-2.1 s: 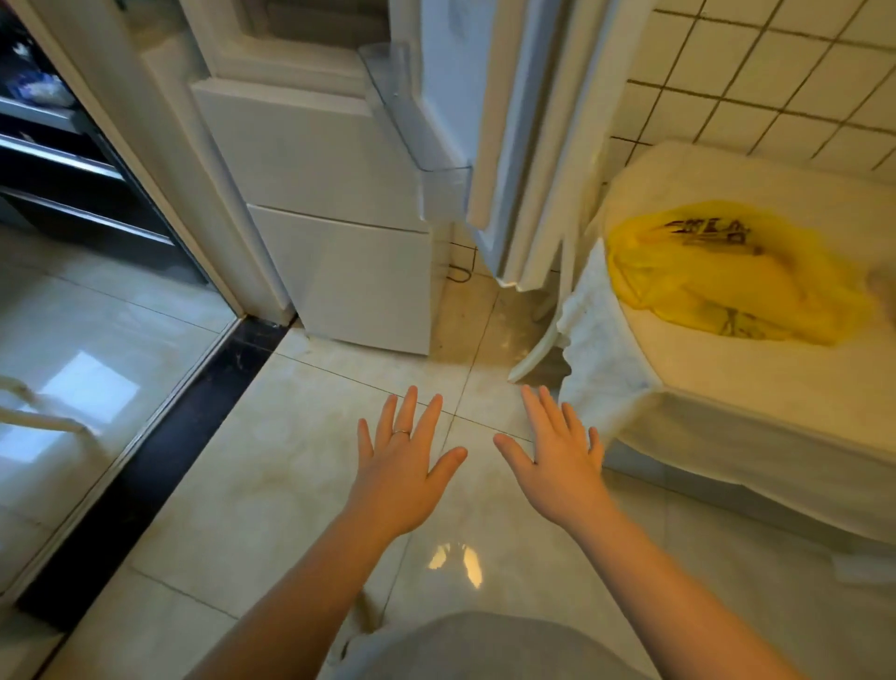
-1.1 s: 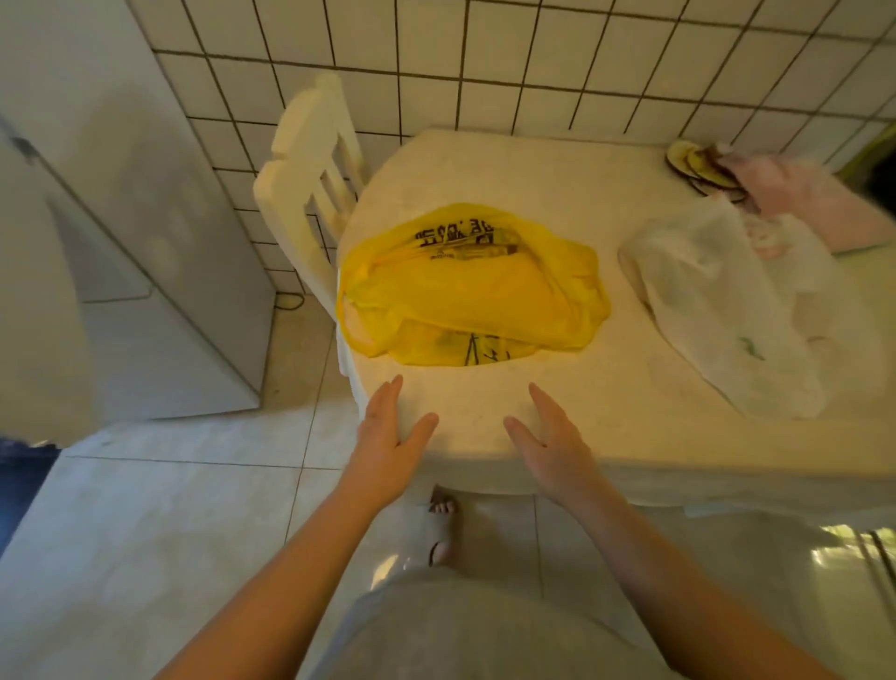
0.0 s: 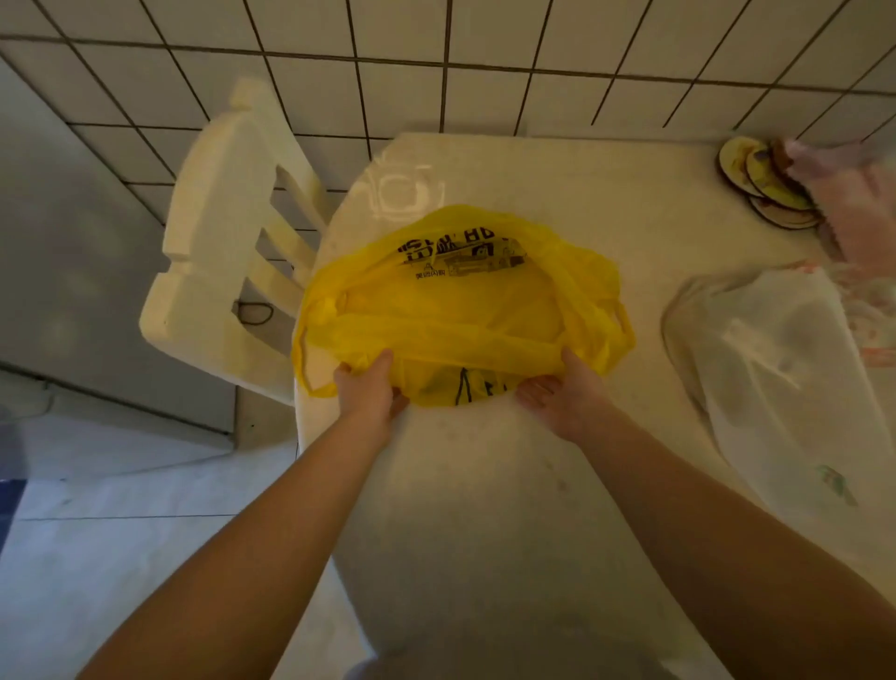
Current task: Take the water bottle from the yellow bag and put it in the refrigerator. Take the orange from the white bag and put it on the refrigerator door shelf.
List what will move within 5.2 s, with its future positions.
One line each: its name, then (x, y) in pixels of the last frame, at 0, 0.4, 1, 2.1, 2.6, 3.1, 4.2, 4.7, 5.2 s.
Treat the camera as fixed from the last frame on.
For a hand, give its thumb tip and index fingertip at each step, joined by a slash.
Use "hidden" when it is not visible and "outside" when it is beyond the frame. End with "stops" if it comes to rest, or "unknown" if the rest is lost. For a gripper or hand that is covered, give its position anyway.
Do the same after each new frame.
yellow plastic bag: (462, 308) (457, 212) (455, 184) stops
white plastic bag: (791, 400) (791, 400) (791, 400) (791, 400) (772, 383) (785, 388) (752, 344) (542, 353) (495, 441)
left hand: (390, 349)/(361, 356) (389, 236)/(373, 249) (415, 234)/(374, 230) (891, 536)/(786, 456) outside/(784, 412) (796, 442)/(787, 433) (761, 346)/(766, 349) (402, 386)/(423, 364) (351, 460)/(380, 476)
right hand: (560, 345)/(542, 365) (541, 235)/(524, 255) (532, 244)/(538, 256) outside (870, 502)/outside outside outside (692, 146)/(804, 143) (669, 364)/(709, 378)

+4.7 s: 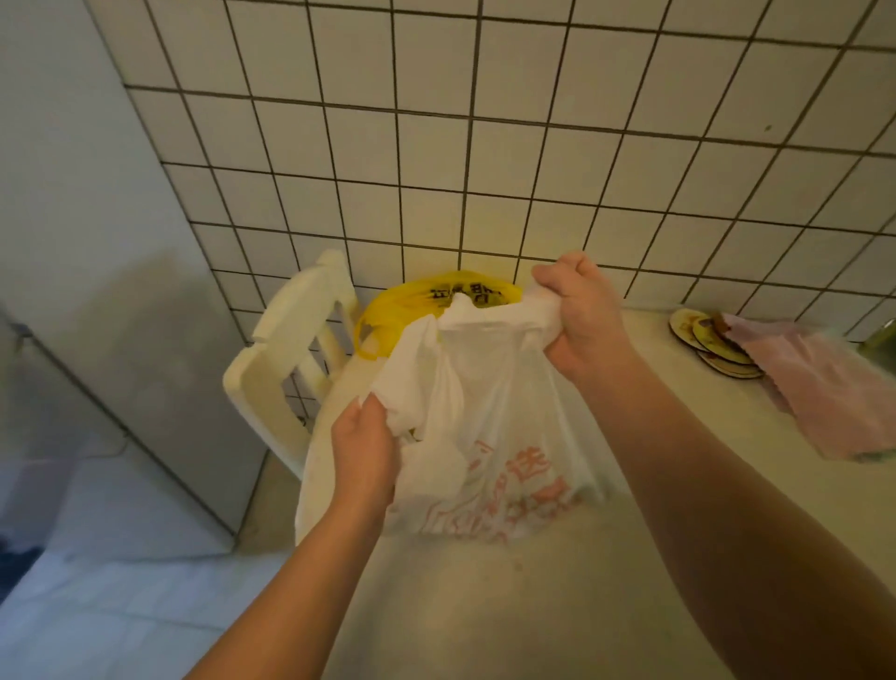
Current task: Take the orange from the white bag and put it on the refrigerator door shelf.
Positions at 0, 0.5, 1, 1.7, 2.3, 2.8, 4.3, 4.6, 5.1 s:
white plastic bag: (490, 428) (456, 512) (452, 521) (424, 503) (436, 520) (432, 518) (437, 526) (429, 512) (426, 492)
dull oval orange: hidden hidden hidden (358, 448) (358, 448) (358, 448) (358, 448) (358, 448) (352, 468)
white and green milk carton: hidden hidden hidden (401, 479) (385, 472) (422, 459) (452, 528) stops
left hand: (372, 407)/(388, 397) (331, 478)/(350, 495) (452, 530)/(414, 474) (286, 460)/(296, 420) (376, 478)/(357, 459) (324, 496)/(329, 484) (360, 429)/(355, 417) (353, 437)/(350, 428) (355, 504)/(346, 483)
right hand: (524, 280)/(563, 278) (562, 425)/(581, 430) (441, 518)/(461, 440) (503, 382)/(497, 388) (385, 482)/(377, 455) (420, 483)/(414, 431) (428, 423)/(440, 408) (414, 432)/(415, 412) (376, 483)/(361, 464)

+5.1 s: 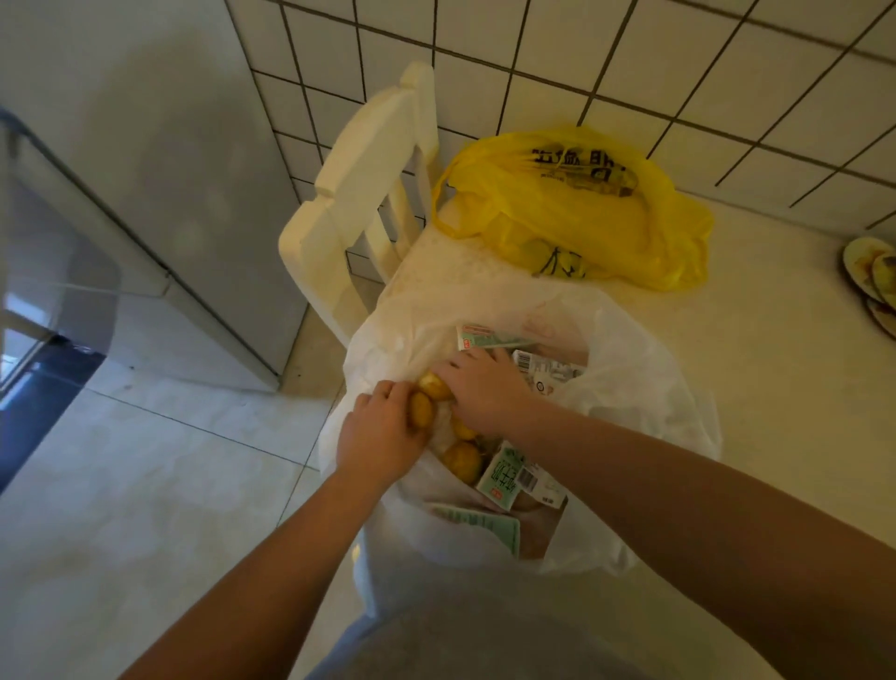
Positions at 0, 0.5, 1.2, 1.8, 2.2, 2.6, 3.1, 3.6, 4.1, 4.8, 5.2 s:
small bright orange: (419, 409) (418, 415) (365, 634) outside outside outside outside outside outside stops
dull oval orange: (435, 384) (462, 383) outside outside outside outside outside outside outside stops
left hand: (429, 416)/(418, 388) (434, 432)/(416, 390) outside/(367, 603) outside outside outside outside outside outside outside outside
right hand: (454, 398)/(438, 371) (460, 401)/(465, 352) outside outside outside outside outside outside outside outside outside

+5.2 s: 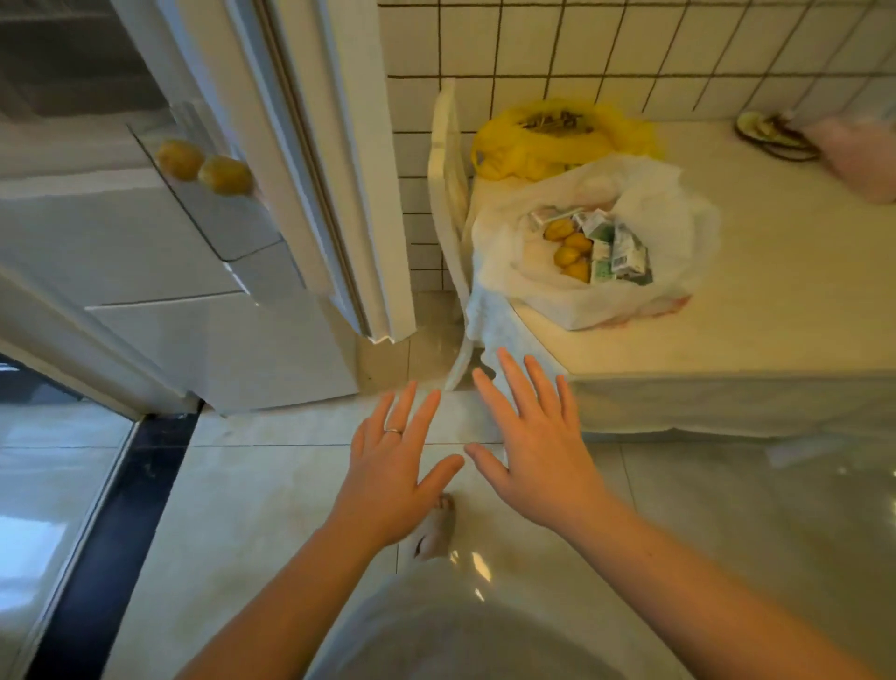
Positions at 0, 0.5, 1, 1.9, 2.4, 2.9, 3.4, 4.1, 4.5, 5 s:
orange with green patch: (577, 271) (577, 271) (577, 271) (574, 277) (571, 261) (565, 345) (415, 408) (69, 297) (60, 139) (183, 147)
scuffed yellow orange: (567, 255) (567, 255) (567, 255) (569, 256) (601, 222) (633, 332) (464, 409) (111, 313) (101, 161) (209, 172)
left hand: (459, 451)/(432, 386) (575, 316)/(548, 287) (584, 269)/(567, 264) (591, 274)/(566, 279) (585, 266)/(563, 259) (579, 358)/(561, 336) (429, 417)/(409, 396) (89, 306)/(65, 289) (76, 158)/(57, 116) (178, 159)/(206, 134)
right hand: (467, 443)/(480, 375) (611, 318)/(613, 276) (602, 254)/(589, 236) (584, 252)/(557, 247) (604, 232)/(594, 213) (623, 347)/(636, 319) (454, 426)/(462, 395) (95, 331)/(107, 296) (80, 180)/(100, 141) (193, 180)/(218, 189)

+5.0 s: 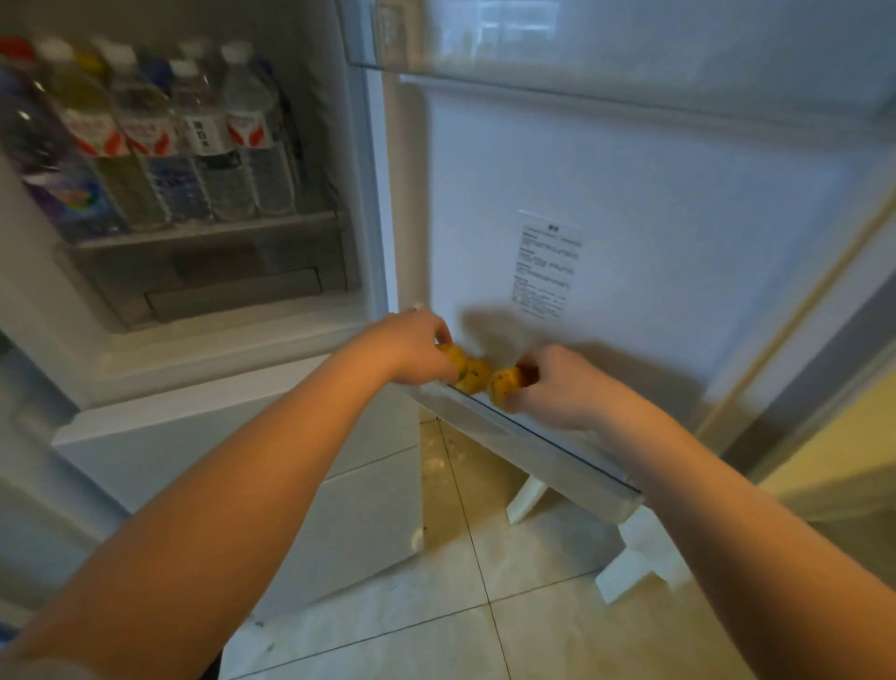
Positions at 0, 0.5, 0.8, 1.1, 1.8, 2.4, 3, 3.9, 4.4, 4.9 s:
orange with green patch: (451, 359) (460, 381) (447, 377) (434, 374) stops
scuffed yellow orange: (507, 386) (491, 400) (482, 398) stops
mottled orange: (663, 356) (663, 356) (663, 356) (663, 356) (663, 356) (663, 356) (663, 356) (661, 352) (657, 353) (730, 371)
orange with stem: (681, 368) (681, 368) (681, 368) (681, 368) (681, 368) (681, 368) (681, 368) (691, 365) (698, 363) (786, 367)
left hand: (459, 374)/(453, 340) (456, 381)/(438, 363) (487, 368)/(462, 330) (508, 384)/(471, 329) (794, 671)/(675, 597) (874, 536)/(813, 481) (722, 385)/(695, 368) (668, 361)/(663, 350) (669, 358)/(649, 346) (744, 379)/(722, 360)
right hand: (499, 397)/(523, 402) (494, 409)/(496, 401) (505, 399)/(502, 358) (545, 439)/(534, 367) (879, 677)/(804, 563) outside/(857, 446) (762, 371)/(738, 345) (699, 379)/(688, 369) (712, 369)/(700, 354) (791, 377)/(788, 353)

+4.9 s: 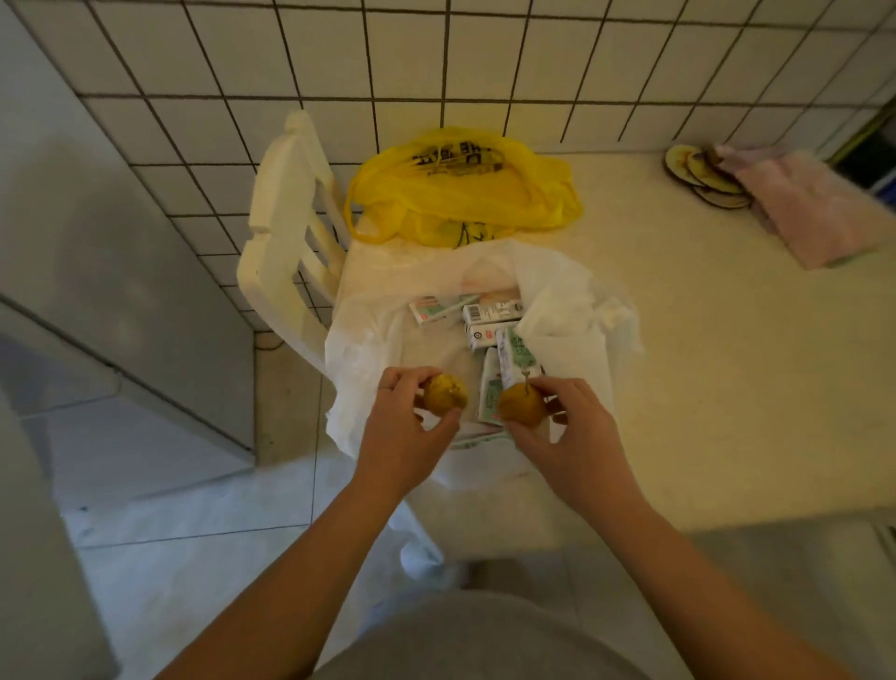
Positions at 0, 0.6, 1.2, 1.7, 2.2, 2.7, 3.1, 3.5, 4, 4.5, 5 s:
mottled orange: (444, 394) (354, 673) outside outside outside outside outside outside outside outside hidden
orange with stem: (521, 405) outside outside outside outside outside outside outside outside outside hidden
left hand: (458, 409)/(440, 374) outside/(358, 643) outside outside outside outside outside outside outside outside (474, 544)/(452, 478)
right hand: (508, 428)/(526, 386) outside outside outside outside outside outside outside outside outside (526, 548)/(537, 471)

